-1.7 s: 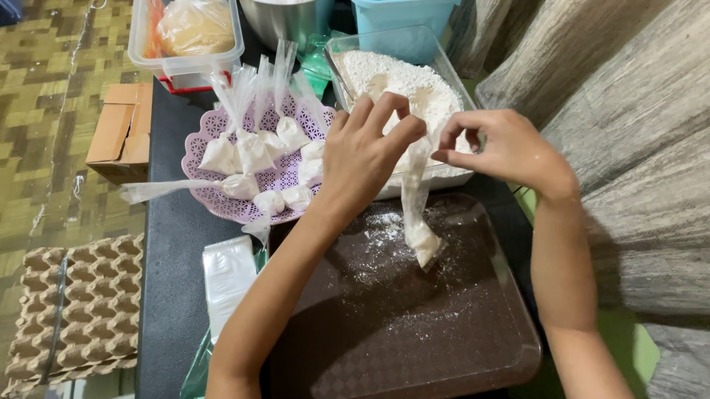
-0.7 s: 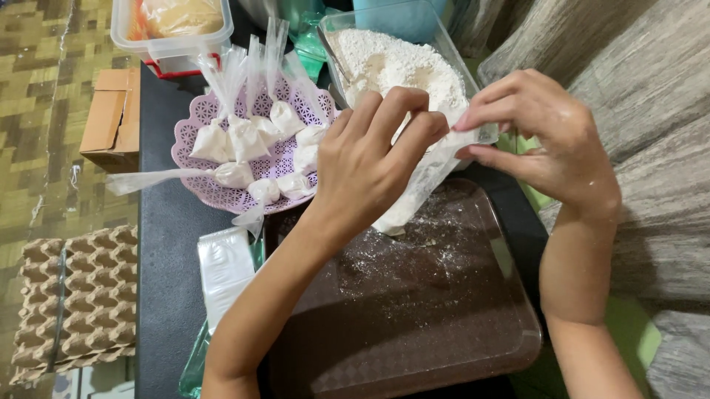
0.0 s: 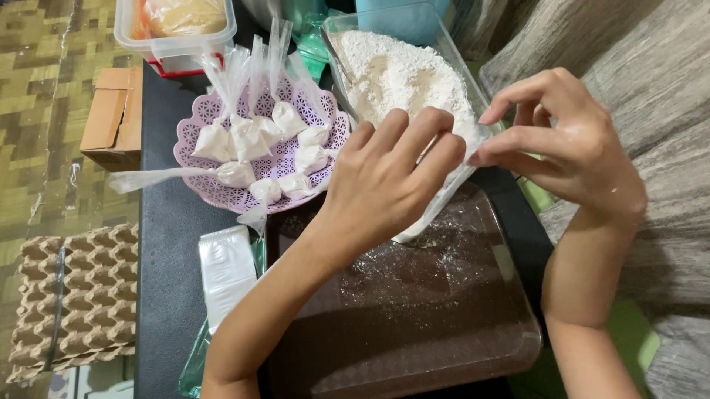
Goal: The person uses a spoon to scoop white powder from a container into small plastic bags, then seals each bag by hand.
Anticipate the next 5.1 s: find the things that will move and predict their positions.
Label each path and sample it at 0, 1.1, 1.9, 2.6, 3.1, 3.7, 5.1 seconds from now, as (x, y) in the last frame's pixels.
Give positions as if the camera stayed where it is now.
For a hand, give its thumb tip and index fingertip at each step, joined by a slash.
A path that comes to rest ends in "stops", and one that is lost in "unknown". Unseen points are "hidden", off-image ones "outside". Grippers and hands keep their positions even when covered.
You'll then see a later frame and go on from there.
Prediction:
small clear plastic bag of white powder: (437, 202) (448, 220) (421, 208) stops
metal spoon: (343, 63) (343, 63) (353, 98) (359, 118) (362, 108) (344, 88) (339, 101)
left hand: (452, 142)/(443, 142) (476, 168)/(471, 150) (363, 82)/(350, 66) (328, 80)/(346, 77) (338, 76)/(355, 73) (286, 71)/(301, 62) (279, 63)/(299, 61)
right hand: (484, 155)/(475, 154) (509, 152)/(501, 136) (418, 106)/(415, 107) (410, 101)/(410, 100) (401, 111)/(403, 112) (403, 110)/(403, 111) (398, 113)/(399, 117)

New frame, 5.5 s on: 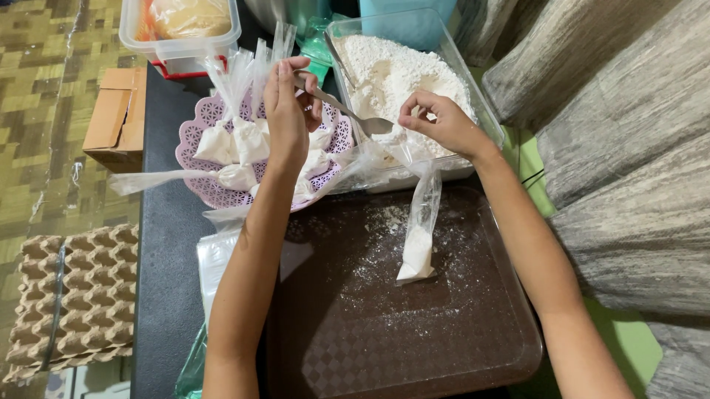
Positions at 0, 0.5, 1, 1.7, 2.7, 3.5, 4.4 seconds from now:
metal spoon: (344, 109) (370, 109) (378, 107) (336, 91) (353, 120) (338, 99) (375, 108)
left hand: (285, 62)/(307, 65) (335, 67)/(355, 69) (347, 81)/(370, 82) (291, 61)/(313, 63) (321, 76)/(340, 80) (275, 56)/(299, 56) (349, 73)/(378, 59)
right hand: (396, 120)/(402, 123) (405, 117)/(408, 118) (413, 115)/(417, 115) (409, 109)/(417, 110) (408, 110)/(414, 111) (404, 116)/(408, 118) (407, 122)/(408, 121)

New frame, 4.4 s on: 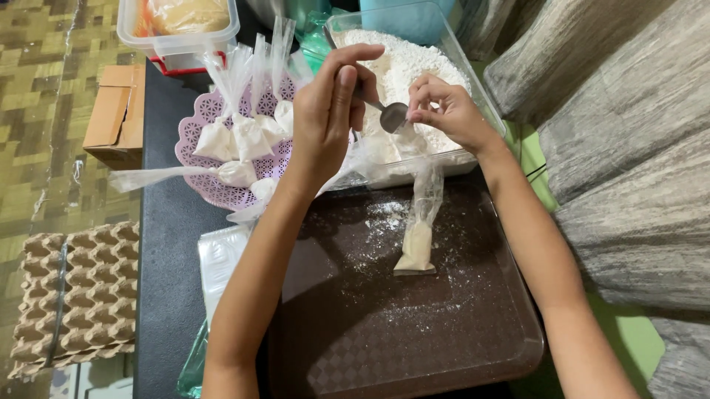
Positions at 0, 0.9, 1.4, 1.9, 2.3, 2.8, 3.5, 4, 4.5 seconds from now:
small clear plastic bag of white powder: (423, 205) (422, 205) (425, 203) (438, 213) (436, 221) (423, 233) (402, 217) (428, 208) (410, 211)
metal spoon: (375, 104) (368, 121) stops
left hand: (349, 69)/(378, 54) (405, 110)/(402, 84) (385, 87)/(368, 50) (462, 206)/(437, 157) (458, 184)/(444, 189) (437, 201)/(435, 197) (399, 149)/(410, 144) (434, 228)/(420, 199) (386, 142)/(391, 156)
right hand: (408, 118)/(409, 117) (410, 113)/(416, 116) (422, 118)/(428, 118) (469, 158)/(473, 148) (503, 157)/(498, 116) (416, 273)/(401, 224) (378, 240)/(367, 248) (403, 224)/(393, 243) (399, 223)/(406, 254)

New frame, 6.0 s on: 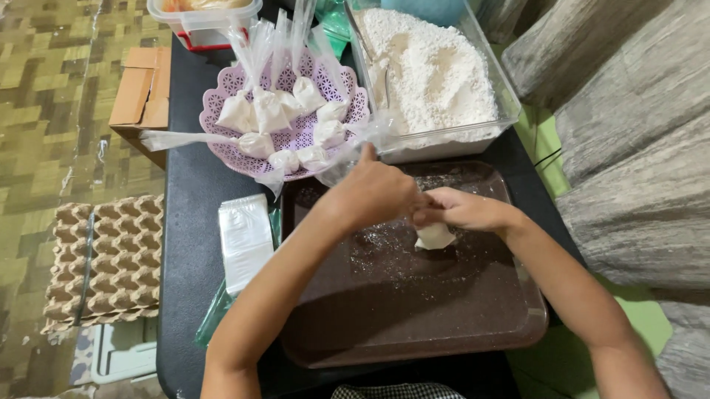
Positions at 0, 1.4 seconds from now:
left hand: (408, 207)/(400, 217) (421, 190)/(434, 166)
right hand: (410, 219)/(410, 232) (442, 206)/(432, 199)

